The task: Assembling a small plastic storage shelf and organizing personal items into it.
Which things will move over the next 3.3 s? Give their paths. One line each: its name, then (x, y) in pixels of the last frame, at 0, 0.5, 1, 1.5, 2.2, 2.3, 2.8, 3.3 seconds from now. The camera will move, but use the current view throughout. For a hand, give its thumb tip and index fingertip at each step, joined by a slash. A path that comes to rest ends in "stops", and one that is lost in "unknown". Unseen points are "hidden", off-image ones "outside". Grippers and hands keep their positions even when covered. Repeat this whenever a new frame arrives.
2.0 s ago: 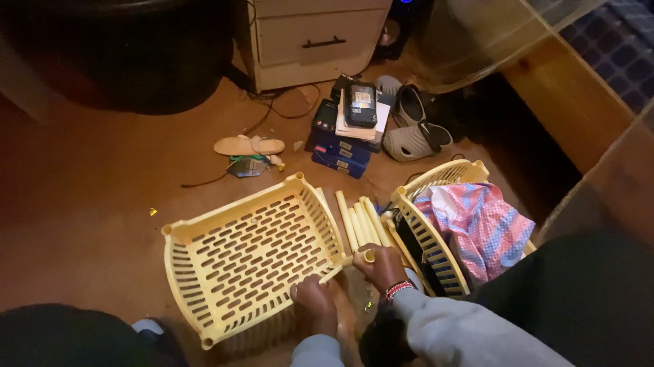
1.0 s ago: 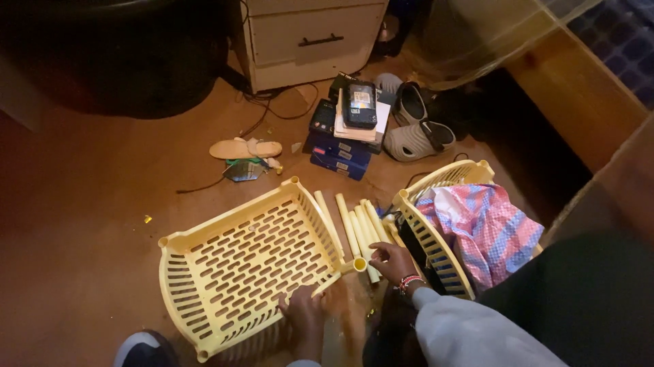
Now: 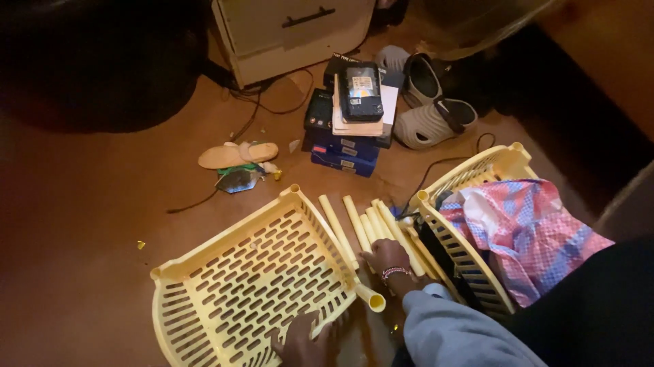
yellow plastic shelf tray: (255, 285) (259, 285) (261, 296) (261, 296) (275, 274) (273, 269) (280, 240) (287, 239)
yellow plastic tube: (358, 226) (356, 226) (355, 184) (256, 259) outside outside (224, 359) (225, 359)
left hand: (330, 328)/(316, 312) (315, 319)/(304, 310) (300, 318)/(290, 311) (257, 331)/(252, 322) outside outside (213, 340)/(231, 320) (217, 351)/(235, 322)
right hand: (359, 255)/(372, 253) (369, 258)/(379, 255) (351, 227)/(364, 213) (252, 308)/(251, 283) outside outside outside/(213, 362) (219, 365)/(210, 354)

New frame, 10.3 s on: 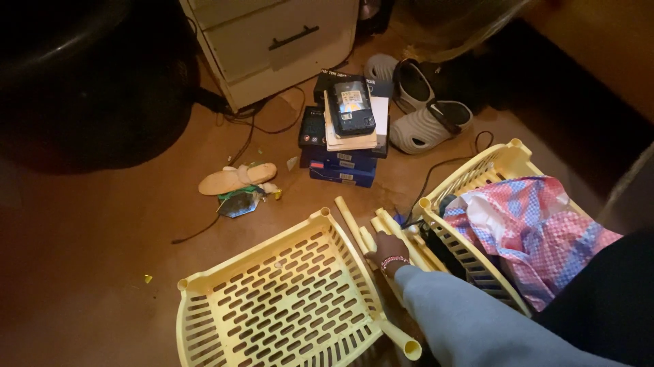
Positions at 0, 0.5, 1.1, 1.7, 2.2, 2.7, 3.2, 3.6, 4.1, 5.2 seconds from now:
yellow plastic shelf tray: (278, 301) (278, 301) (278, 301) (277, 292) (274, 288) (274, 288) (274, 291) (276, 290) (271, 287) (273, 292)
yellow plastic tube: (368, 241) (355, 178) (341, 196) (332, 202) (334, 202) (329, 199) (330, 198) (328, 201) (328, 201) (322, 203)
right hand: (366, 255)/(379, 242) (352, 189)/(358, 178) (366, 197)/(354, 183) (355, 196)/(342, 192) (353, 199)/(338, 196) (345, 195)/(331, 197) (345, 195)/(333, 190) (344, 199)/(343, 187) (336, 193)/(344, 188) (325, 190)/(336, 189)

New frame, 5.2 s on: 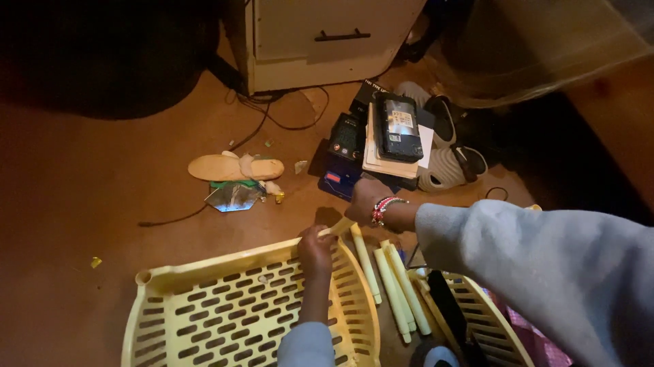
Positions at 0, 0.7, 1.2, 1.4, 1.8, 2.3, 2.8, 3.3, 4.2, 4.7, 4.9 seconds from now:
yellow plastic shelf tray: (250, 309) (259, 316) (258, 320) (258, 320) (258, 320) (258, 320) (271, 327) (271, 314) (265, 321) (267, 317) (282, 302)
yellow plastic tube: (366, 264) (366, 264) (366, 264) (368, 257) (370, 255) (436, 200) (283, 238) (187, 253) (129, 279) (128, 271) (116, 278)
left hand: (331, 236)/(326, 229) (330, 250)/(318, 225) (327, 293)/(314, 270) (332, 318)/(316, 301) (327, 335)/(309, 317) (275, 327)/(249, 309) (176, 318)/(148, 312) (171, 326)/(150, 317) (176, 317)/(142, 313) (166, 316)/(160, 303) (180, 307)/(174, 310)
right hand: (349, 212)/(360, 214) (393, 184)/(389, 196) (370, 273)/(376, 263) (367, 291)/(378, 277) (370, 282)/(379, 280) (450, 213)/(433, 223) (275, 313)/(236, 275) (171, 278)/(175, 263) (119, 292)/(121, 280) (115, 284)/(121, 270) (101, 293)/(112, 280)

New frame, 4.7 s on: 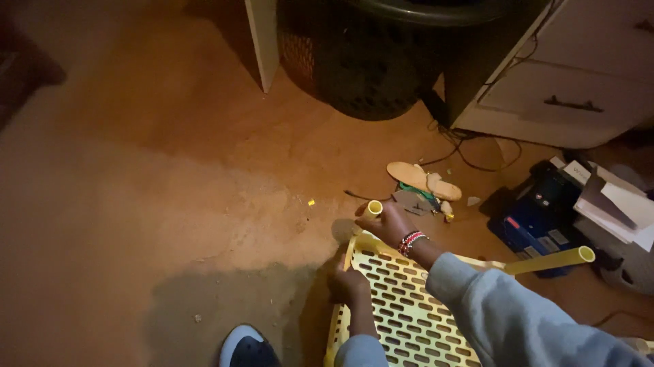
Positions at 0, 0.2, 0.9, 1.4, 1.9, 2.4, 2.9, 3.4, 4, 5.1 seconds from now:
yellow plastic shelf tray: (414, 311) (425, 307) (441, 298) (428, 302) (425, 300) (424, 305) (437, 329) (442, 335) stops
yellow plastic tube: (370, 216) (359, 218) (349, 216) (355, 222) (347, 225) (365, 227) (385, 229) stops
left hand: (348, 266)/(344, 255) (350, 266)/(343, 267) (346, 263)/(339, 261) (334, 264)/(328, 263) (339, 263)/(334, 261) (348, 264)/(343, 262) (367, 267)/(355, 268) (475, 256)/(461, 253) outside/(527, 338) outside/(342, 351)
right hand: (358, 221)/(360, 214) (346, 224)/(350, 219) (340, 216)/(348, 217) (345, 219)/(347, 211) (340, 217)/(342, 212) (344, 228)/(357, 195) (504, 318)/(500, 263) outside outside outside

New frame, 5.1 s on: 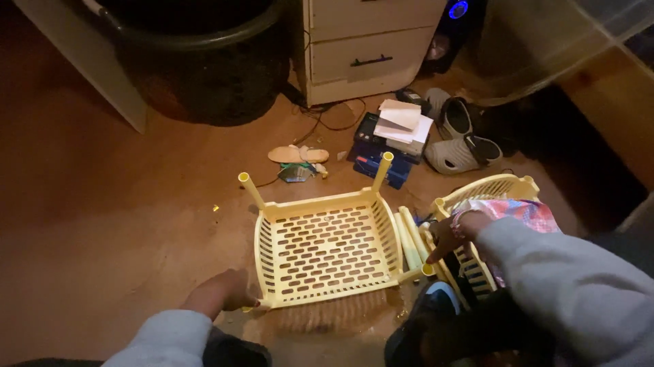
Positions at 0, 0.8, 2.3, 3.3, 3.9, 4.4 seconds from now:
yellow plastic tube: (253, 304) (263, 304) (261, 304) (267, 305) (267, 305) hidden
yellow plastic tube: (252, 192) (252, 192) (252, 192) hidden (262, 198) (262, 201)
left hand: (255, 306)/(245, 281) (258, 308)/(258, 302) (268, 295)/(257, 301) (254, 189)/(258, 167) (261, 188)/(262, 180) (260, 182)/(262, 183)
right hand: (426, 244)/(429, 228) (406, 278)/(426, 276) (422, 279)/(419, 273) (409, 177)/(393, 143) (380, 168)/(377, 142) (378, 171)/(384, 163)

